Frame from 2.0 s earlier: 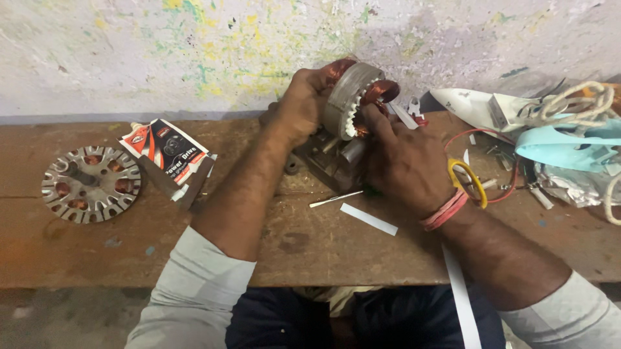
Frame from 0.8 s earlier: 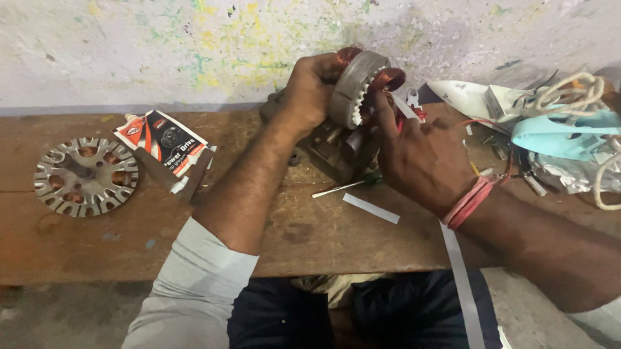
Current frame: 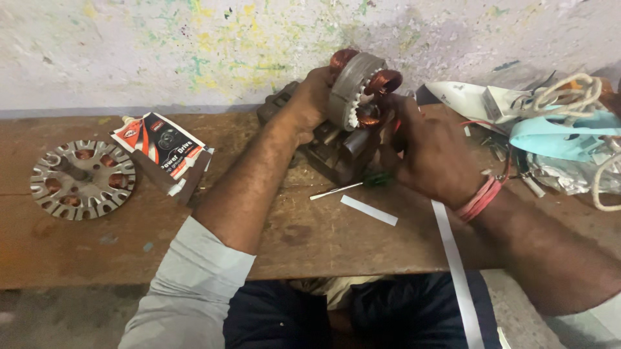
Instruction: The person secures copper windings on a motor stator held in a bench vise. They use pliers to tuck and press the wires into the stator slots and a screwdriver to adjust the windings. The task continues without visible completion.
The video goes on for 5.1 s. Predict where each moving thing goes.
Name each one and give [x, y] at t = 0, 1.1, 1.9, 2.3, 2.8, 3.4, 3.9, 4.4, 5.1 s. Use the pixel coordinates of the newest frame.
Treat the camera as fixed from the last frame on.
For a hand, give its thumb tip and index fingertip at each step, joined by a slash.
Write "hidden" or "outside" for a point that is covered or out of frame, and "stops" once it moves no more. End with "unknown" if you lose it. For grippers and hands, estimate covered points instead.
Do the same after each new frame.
left hand: [367, 94]/[369, 81] [352, 81]/[361, 79] [356, 83]/[363, 76] [345, 80]/[359, 75] [355, 80]/[360, 58] [355, 77]/[358, 68] [338, 55]/[350, 59] [352, 59]/[369, 58] [354, 88]/[361, 74]
right hand: [388, 136]/[388, 97] [386, 99]/[390, 58] [377, 101]/[385, 65] [366, 95]/[383, 57] [370, 85]/[385, 54] [384, 99]/[386, 50] [378, 98]/[389, 50] [379, 101]/[388, 54] [380, 147]/[370, 97]

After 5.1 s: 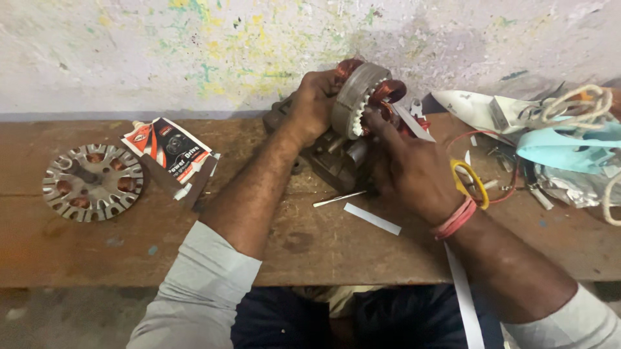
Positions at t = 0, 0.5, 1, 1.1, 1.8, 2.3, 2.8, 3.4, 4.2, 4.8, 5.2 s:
left hand: [357, 100]/[364, 87] [350, 96]/[354, 86] [363, 92]/[369, 79] [365, 100]/[371, 78] [351, 91]/[368, 98] [351, 93]/[364, 92] [358, 92]/[364, 87] [363, 92]/[368, 73] [356, 101]/[363, 77] [355, 86]/[367, 82] [346, 71]/[366, 69]
right hand: [381, 160]/[372, 111] [390, 151]/[377, 105] [391, 144]/[388, 110] [393, 145]/[391, 112] [390, 151]/[387, 114] [389, 147]/[392, 110] [385, 151]/[389, 110] [377, 165]/[390, 111] [388, 153]/[375, 110] [380, 158]/[381, 109] [383, 169]/[388, 107]

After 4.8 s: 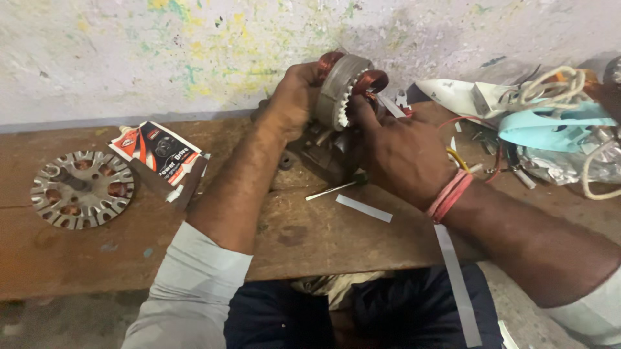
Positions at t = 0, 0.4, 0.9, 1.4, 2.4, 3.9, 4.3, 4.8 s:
left hand: [336, 78]/[347, 73] [325, 63]/[346, 61] [354, 103]/[354, 85] [351, 90]/[358, 86] [340, 84]/[347, 83] [335, 78]/[343, 62] [336, 84]/[345, 69] [342, 84]/[346, 65]
right hand: [363, 146]/[362, 98] [367, 156]/[368, 95] [379, 141]/[375, 105] [379, 136]/[371, 98] [366, 150]/[366, 100] [362, 107]/[361, 66] [369, 106]/[357, 69] [370, 106]/[383, 64]

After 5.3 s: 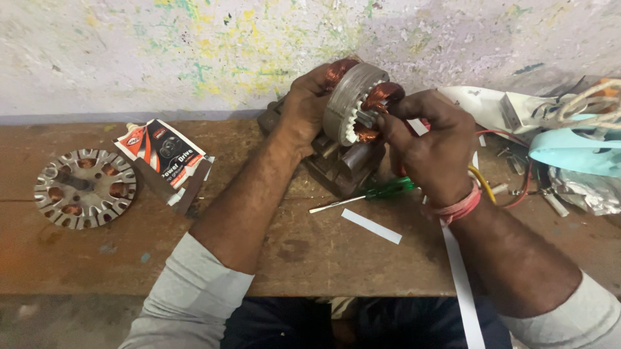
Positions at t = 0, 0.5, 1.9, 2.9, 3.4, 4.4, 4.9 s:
left hand: [352, 96]/[359, 73] [350, 102]/[359, 72] [350, 107]/[357, 102] [349, 117]/[355, 100] [352, 113]/[357, 104] [341, 102]/[351, 93] [360, 114]/[369, 81]
right hand: [385, 122]/[395, 122] [383, 119]/[395, 117] [384, 126]/[393, 121] [383, 125]/[394, 125] [385, 129]/[394, 124] [395, 120]/[397, 124] [376, 125]/[392, 76]

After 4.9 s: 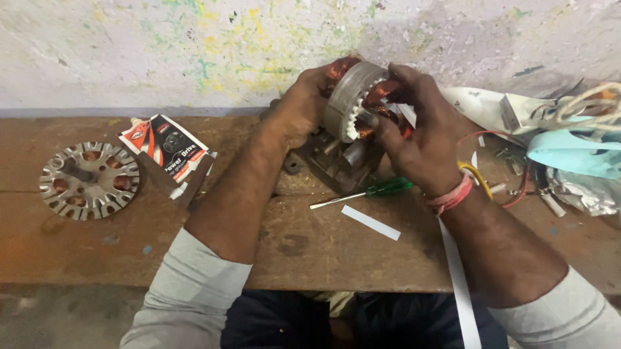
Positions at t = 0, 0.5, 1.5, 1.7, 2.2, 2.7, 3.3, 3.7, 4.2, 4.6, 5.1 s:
left hand: [362, 109]/[371, 77] [354, 96]/[364, 86] [352, 104]/[358, 88] [355, 105]/[361, 87] [352, 104]/[357, 87] [353, 93]/[361, 86] [348, 87]/[360, 84] [345, 84]/[359, 86] [349, 88]/[358, 84] [364, 112]/[364, 100] [350, 93]/[363, 89]
right hand: [377, 120]/[394, 72] [391, 118]/[390, 75] [377, 144]/[374, 93] [357, 143]/[371, 88] [401, 108]/[389, 95] [384, 111]/[385, 88] [379, 164]/[364, 119] [380, 152]/[369, 106] [391, 166]/[391, 116] [387, 157]/[387, 109] [388, 146]/[380, 115]

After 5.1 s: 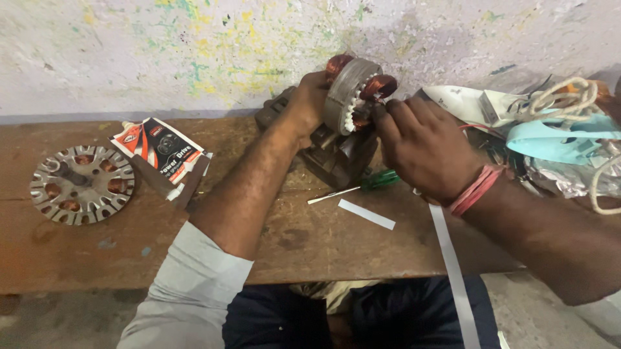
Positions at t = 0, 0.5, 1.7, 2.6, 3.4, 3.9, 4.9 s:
left hand: [346, 91]/[359, 86] [339, 85]/[352, 89] [345, 86]/[350, 69] [354, 95]/[360, 91] [342, 88]/[353, 90] [341, 83]/[355, 87] [349, 87]/[352, 75]
right hand: [387, 136]/[379, 107] [388, 137]/[377, 105] [381, 159]/[386, 109] [387, 135]/[379, 103] [381, 129]/[379, 103] [384, 130]/[383, 102] [386, 136]/[379, 103]

